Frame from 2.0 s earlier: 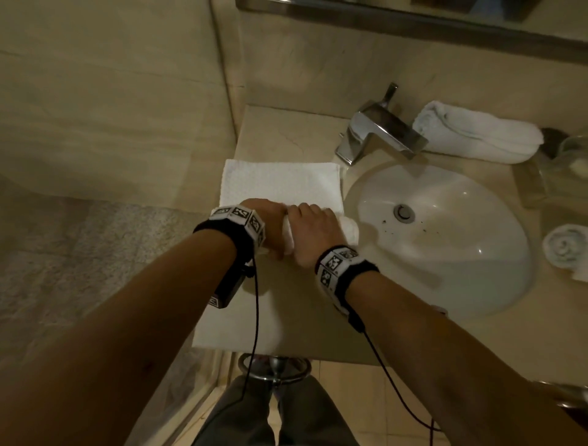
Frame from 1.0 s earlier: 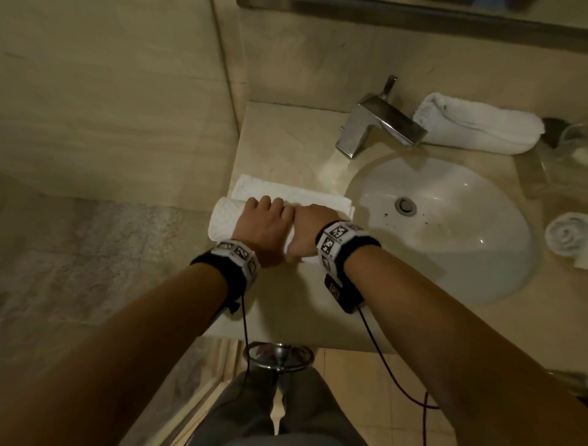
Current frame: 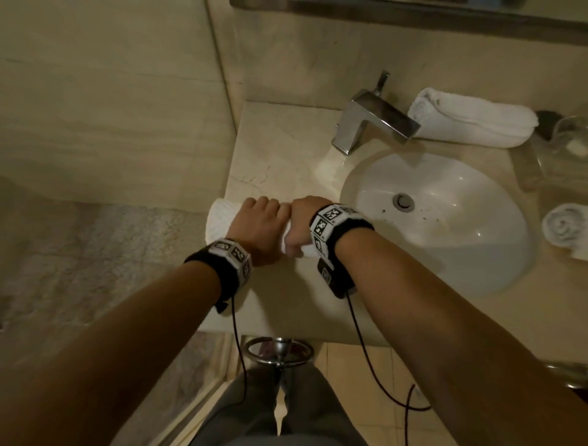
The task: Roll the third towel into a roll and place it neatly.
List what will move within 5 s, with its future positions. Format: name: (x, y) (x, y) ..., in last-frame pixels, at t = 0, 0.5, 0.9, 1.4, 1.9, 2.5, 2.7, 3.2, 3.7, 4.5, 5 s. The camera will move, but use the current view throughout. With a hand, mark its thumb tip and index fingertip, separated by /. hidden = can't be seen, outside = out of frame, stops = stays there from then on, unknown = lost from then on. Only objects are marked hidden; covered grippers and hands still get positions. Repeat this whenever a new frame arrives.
white towel: (280, 227) (281, 234) (283, 233) (286, 218) (272, 125) (273, 116) (273, 116) (277, 109) (271, 104) stops
white towel: (568, 229) (568, 229) (568, 229) (568, 229) (568, 229) (568, 229) (568, 229) (568, 229) (568, 229) (586, 237) (584, 238)
left hand: (289, 250)/(282, 214) (291, 259)/(284, 216) (283, 265)/(283, 221) (278, 242)/(285, 205) (258, 138)/(268, 98) (272, 109)/(271, 88) (274, 111)/(269, 90) (276, 120)/(275, 80) (496, 157)/(482, 163) outside (577, 255)/outside
right hand: (298, 252)/(299, 238) (296, 256)/(297, 234) (302, 259)/(294, 218) (301, 251)/(298, 205) (280, 145)/(281, 97) (288, 128)/(285, 94) (283, 125)/(284, 95) (303, 96)/(303, 82) (505, 165)/(508, 156) outside outside

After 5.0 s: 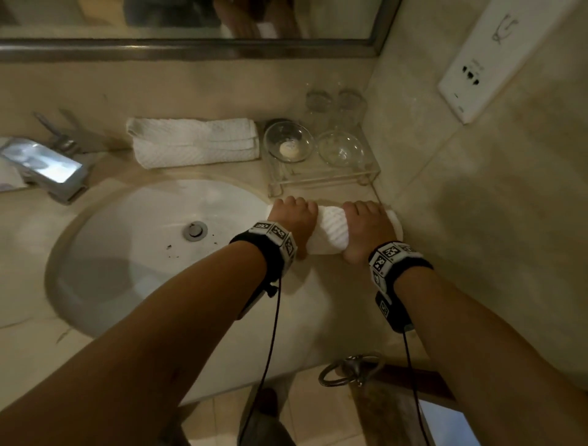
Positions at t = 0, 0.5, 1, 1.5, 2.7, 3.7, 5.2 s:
white towel: (333, 229) (95, 263) outside outside outside stops
white towel: (194, 142) (194, 142) (194, 142) (194, 142) (194, 142) (198, 147) outside
left hand: (299, 254)/(305, 211) (11, 311)/(37, 266) outside outside (148, 136)/(153, 107) (173, 160)/(185, 129) outside
right hand: (344, 249)/(344, 208) (102, 295)/(107, 253) outside outside (188, 141)/(189, 106) (210, 168)/(207, 130) outside

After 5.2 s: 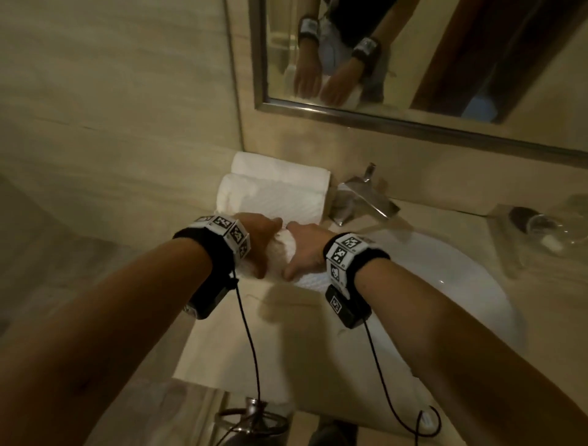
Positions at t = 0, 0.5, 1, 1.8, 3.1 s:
white towel: (287, 257) (266, 224) stops
left hand: (263, 277)/(276, 231) (247, 237)/(255, 211) (239, 234)/(253, 196) (235, 222)/(239, 207) (246, 248)/(255, 200)
right hand: (283, 276)/(286, 235) (269, 248)/(273, 208) (278, 251)/(275, 204) (291, 251)/(282, 212) (281, 253)/(281, 211)

